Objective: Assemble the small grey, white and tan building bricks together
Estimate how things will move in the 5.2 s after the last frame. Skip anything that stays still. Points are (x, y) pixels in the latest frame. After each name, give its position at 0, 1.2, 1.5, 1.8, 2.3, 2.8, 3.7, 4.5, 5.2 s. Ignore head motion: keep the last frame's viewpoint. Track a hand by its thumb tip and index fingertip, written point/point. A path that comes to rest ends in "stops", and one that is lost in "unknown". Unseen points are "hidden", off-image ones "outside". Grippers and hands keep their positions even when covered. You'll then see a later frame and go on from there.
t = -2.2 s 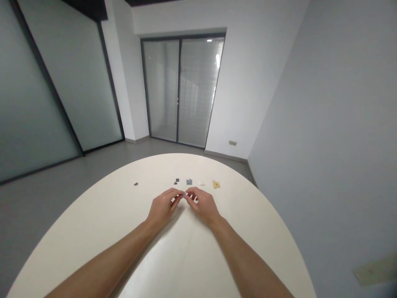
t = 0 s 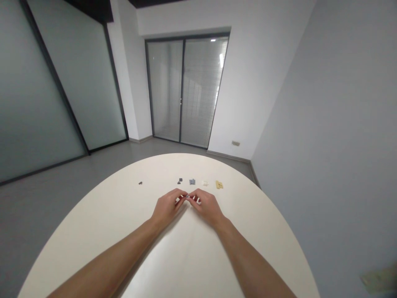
small grey brick assembly: (187, 196) (188, 195) (188, 195) (188, 195) (188, 195) (189, 196) (189, 196) (190, 191) (197, 179)
right hand: (188, 199)/(188, 198) (191, 197)/(189, 196) (189, 198)/(189, 197) (189, 197)/(189, 197) (189, 198)/(188, 196) (190, 198)/(188, 196) (192, 198)/(189, 196) (194, 192)/(192, 192) (199, 179)/(199, 180)

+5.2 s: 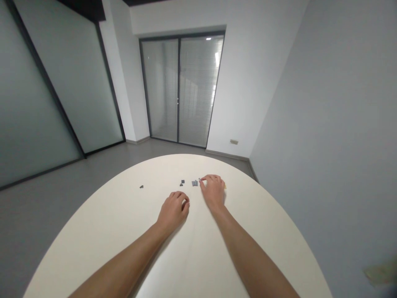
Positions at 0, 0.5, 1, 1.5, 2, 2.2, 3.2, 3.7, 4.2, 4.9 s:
small grey brick assembly: (200, 180) (199, 183) (199, 183) (199, 183) (199, 184) (199, 184) (197, 193) (196, 198) (197, 198) (196, 202)
small dark grey brick: (141, 187) (141, 187) (141, 187) (141, 187) (141, 187) (141, 187) (154, 187) (161, 187) (176, 194) (189, 201)
right hand: (202, 180)/(202, 181) (200, 182)/(200, 183) (199, 183)/(199, 184) (199, 183)/(199, 184) (198, 184)/(198, 184) (198, 184)/(198, 185) (194, 193)/(192, 193) (192, 199)/(188, 196) (193, 198)/(189, 197) (191, 205)/(188, 203)

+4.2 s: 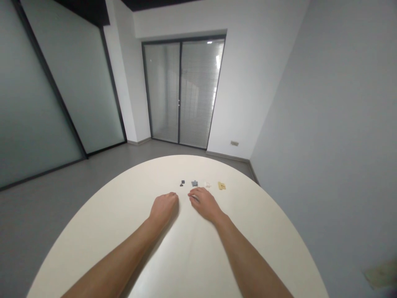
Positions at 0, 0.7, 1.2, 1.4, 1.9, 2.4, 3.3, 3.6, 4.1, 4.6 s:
small dark grey brick: (174, 194) (187, 200) (190, 195) stops
left hand: (170, 202)/(176, 203) (184, 202)/(189, 202) (187, 198)/(191, 195) (187, 200)/(191, 194) (187, 197)/(188, 195) (187, 197)/(189, 195) stops

